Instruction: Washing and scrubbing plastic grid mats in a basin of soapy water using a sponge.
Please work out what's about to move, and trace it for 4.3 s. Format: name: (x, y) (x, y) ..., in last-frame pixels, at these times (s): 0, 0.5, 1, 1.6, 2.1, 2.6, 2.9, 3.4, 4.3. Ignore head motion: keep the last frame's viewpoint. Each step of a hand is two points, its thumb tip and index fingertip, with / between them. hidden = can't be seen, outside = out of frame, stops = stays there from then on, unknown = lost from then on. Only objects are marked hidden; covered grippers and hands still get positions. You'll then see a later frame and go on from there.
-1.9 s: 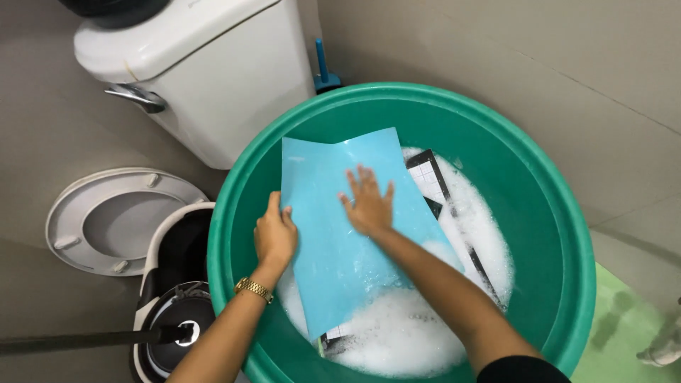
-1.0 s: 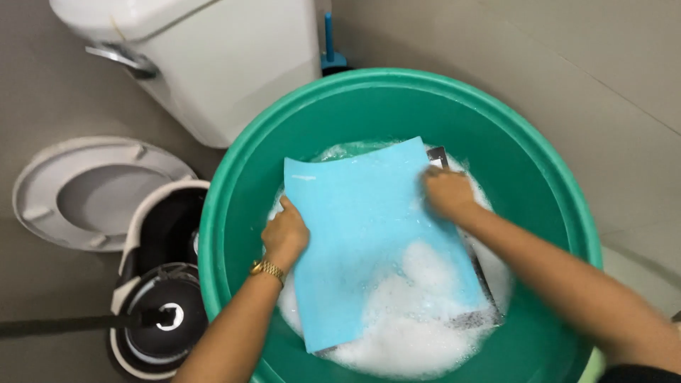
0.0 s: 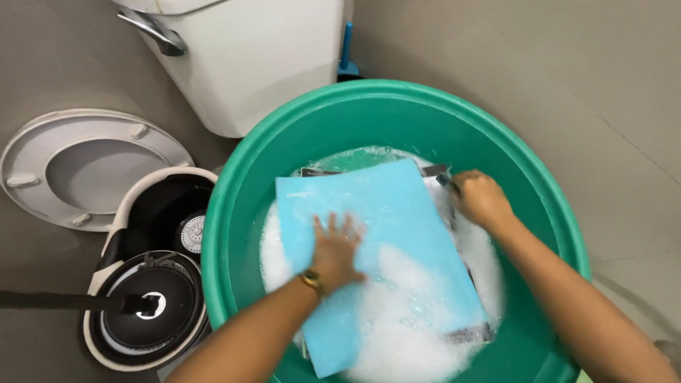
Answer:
light blue plastic mat: (372, 261) (378, 248) (374, 230) (381, 231) (390, 240) (381, 206) (383, 191) (387, 181) (410, 127)
small dark sponge: (448, 184) hidden hidden (436, 218) (478, 238) (577, 284) stops
left hand: (366, 271)/(360, 228) (373, 303)/(379, 270) (380, 340)/(390, 281) (337, 252)/(326, 237) (322, 191)/(310, 185) (310, 159)/(307, 137) (267, 142)/(266, 126) (291, 165)/(279, 157) (300, 193)/(295, 163)
right hand: (447, 197)/(450, 193) (379, 249)/(365, 225) (356, 204)/(347, 191) (454, 243)/(434, 223) (450, 217)/(442, 199) (479, 169)/(481, 155) (526, 140)/(506, 141) (501, 161)/(490, 161) (501, 184)/(501, 160)

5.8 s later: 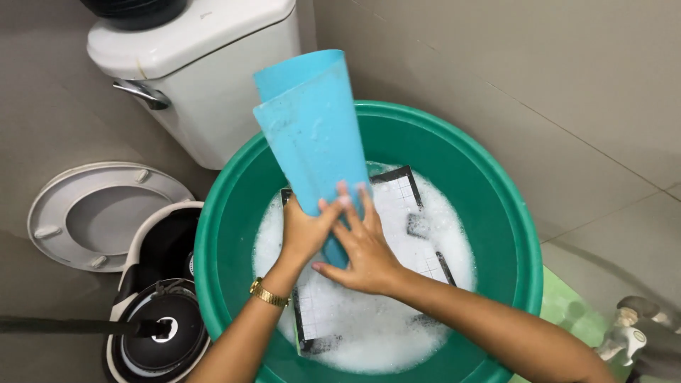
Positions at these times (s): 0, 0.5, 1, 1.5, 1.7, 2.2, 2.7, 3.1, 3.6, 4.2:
light blue plastic mat: (317, 149) (361, 183) (318, 160) (314, 130) (330, 133) (528, 147) (578, 317) (648, 374) outside outside
left hand: (353, 198)/(327, 184) (361, 192)/(352, 202) (312, 166)/(303, 186) (309, 158)/(302, 178) (326, 157)/(323, 168) (446, 186)/(441, 138) (490, 222)/(479, 161) (594, 222)/(587, 230) outside (542, 380)/(517, 375)
right hand: (316, 263)/(323, 203) (373, 135)/(402, 103) (344, 234)/(351, 203) (408, 176)/(413, 172) (401, 240)/(410, 159) (571, 219)/(588, 172) (664, 368)/(666, 338) outside outside outside

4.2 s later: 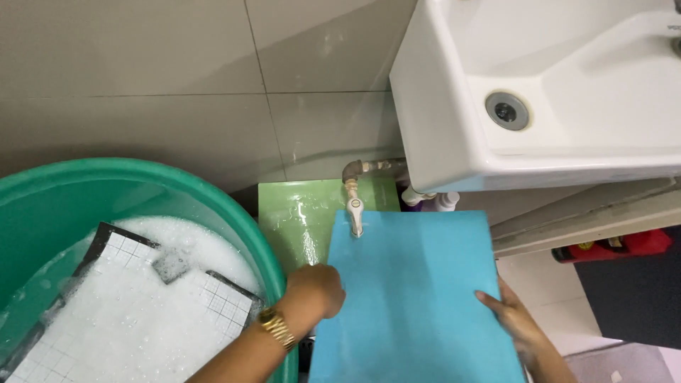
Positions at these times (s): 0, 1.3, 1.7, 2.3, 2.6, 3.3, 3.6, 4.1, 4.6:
light blue plastic mat: (413, 303) (259, 280) (259, 280) (259, 280) (259, 280) (259, 280) (259, 280) hidden hidden
white grid mat with black border: (128, 324) (142, 354) (154, 344) (164, 336) (163, 348) (160, 341) (162, 341) (144, 367) (149, 341)
small dark sponge: (170, 265) (170, 265) (176, 253) outside (122, 360) (117, 272) (128, 268) (143, 260) (251, 257)
left hand: (337, 290)/(325, 302) outside (69, 377)/outside (59, 382)/(12, 364) outside/(7, 366) (114, 347)/(66, 341) (93, 346)/(39, 333) (83, 364)/(31, 354) (79, 367)/(30, 366)
right hand: (476, 293)/(481, 266) (297, 259)/(292, 254) (155, 319)/(127, 295) outside (115, 292)/(105, 282) (111, 304)/(84, 298) (92, 295)/(78, 276) (127, 280)/(113, 264) (239, 269)/(228, 249)

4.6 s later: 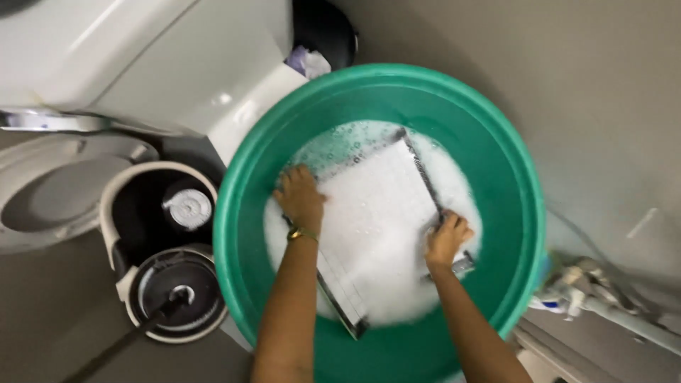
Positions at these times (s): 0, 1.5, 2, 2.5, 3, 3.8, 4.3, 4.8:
white grid mat with black border: (372, 229) (371, 220) (411, 212) (385, 216) (397, 215) (373, 219) (377, 210) (378, 212)
small dark sponge: (439, 221) (451, 230) (450, 233) (436, 238) (436, 240) hidden hidden hidden
bright green plastic mat: hidden (296, 227) (341, 228) (311, 226) (335, 210) (295, 171) stops
left hand: (326, 200)/(305, 172) (329, 272)/(322, 270) (410, 272)/(387, 249) (341, 257)/(305, 253) (357, 273)/(315, 248) (334, 251)/(336, 262) (332, 244)/(342, 261) (332, 248)/(335, 258)
right hand: (437, 229)/(447, 214) (443, 237)/(451, 222) (443, 242)/(452, 216) (431, 244)/(446, 223) (432, 249)/(446, 224) (355, 278)/(348, 263) (354, 255)/(344, 238) (376, 262)/(369, 245)

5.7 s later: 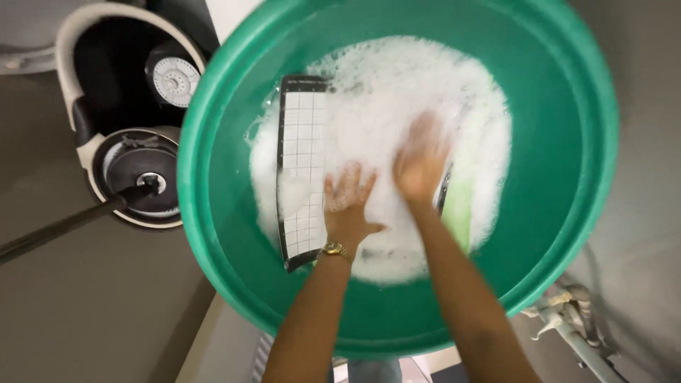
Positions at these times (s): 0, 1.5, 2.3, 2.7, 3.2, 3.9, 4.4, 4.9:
white grid mat with black border: (367, 173) (363, 174) (349, 166) (348, 170) (348, 163) (347, 166) (350, 165) (353, 167)
small dark sponge: hidden (459, 99) hidden hidden (430, 172) (422, 183) (404, 164) (399, 217)
left hand: (382, 230)/(374, 172) (364, 210)/(368, 197) (363, 207)/(358, 195) (363, 204)/(365, 181) (362, 212)/(358, 206) (362, 213)/(360, 200) (363, 201)/(364, 185) (360, 206)/(359, 193)
right hand: (397, 147)/(417, 131) (400, 138)/(422, 92) (402, 188)/(408, 164) (413, 191)/(413, 179) (416, 176)/(415, 171) (412, 183)/(410, 178) (401, 176)/(402, 163) (395, 230)/(392, 216)

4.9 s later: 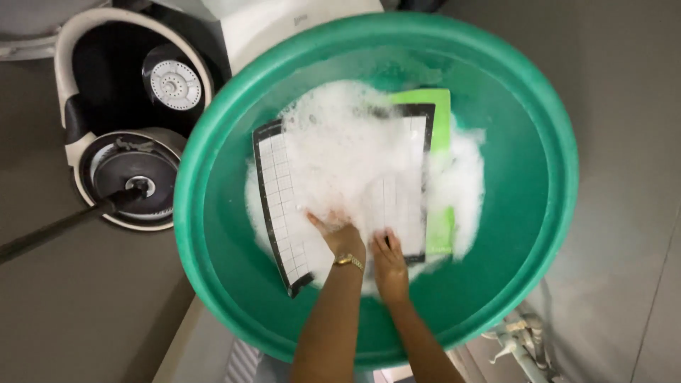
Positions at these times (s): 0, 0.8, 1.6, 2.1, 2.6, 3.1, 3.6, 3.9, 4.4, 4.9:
white grid mat with black border: (346, 191) (344, 189) (351, 195) (383, 218) (372, 189) (372, 191) (374, 190) (369, 188) (374, 186) (381, 188)
small dark sponge: (383, 239) hidden (416, 247) (437, 260) (364, 232) (357, 195) (352, 164) (338, 163) hidden hidden
left hand: (350, 229)/(349, 216) (349, 224)/(344, 211) (317, 136)/(314, 141) (301, 226)/(323, 198) (315, 225)/(283, 204) (316, 221)/(303, 196) (312, 223)/(303, 199) (310, 223)/(305, 199) (309, 226)/(309, 204) (309, 224)/(306, 209)
right hand: (378, 251)/(377, 237) (396, 158)/(405, 130) (405, 246)/(428, 235) (423, 256)/(442, 249) (357, 233)/(359, 224) (344, 207)/(337, 194) (348, 176)/(350, 171) (329, 174)/(335, 171) (329, 167)/(323, 160) (328, 181)/(323, 165)

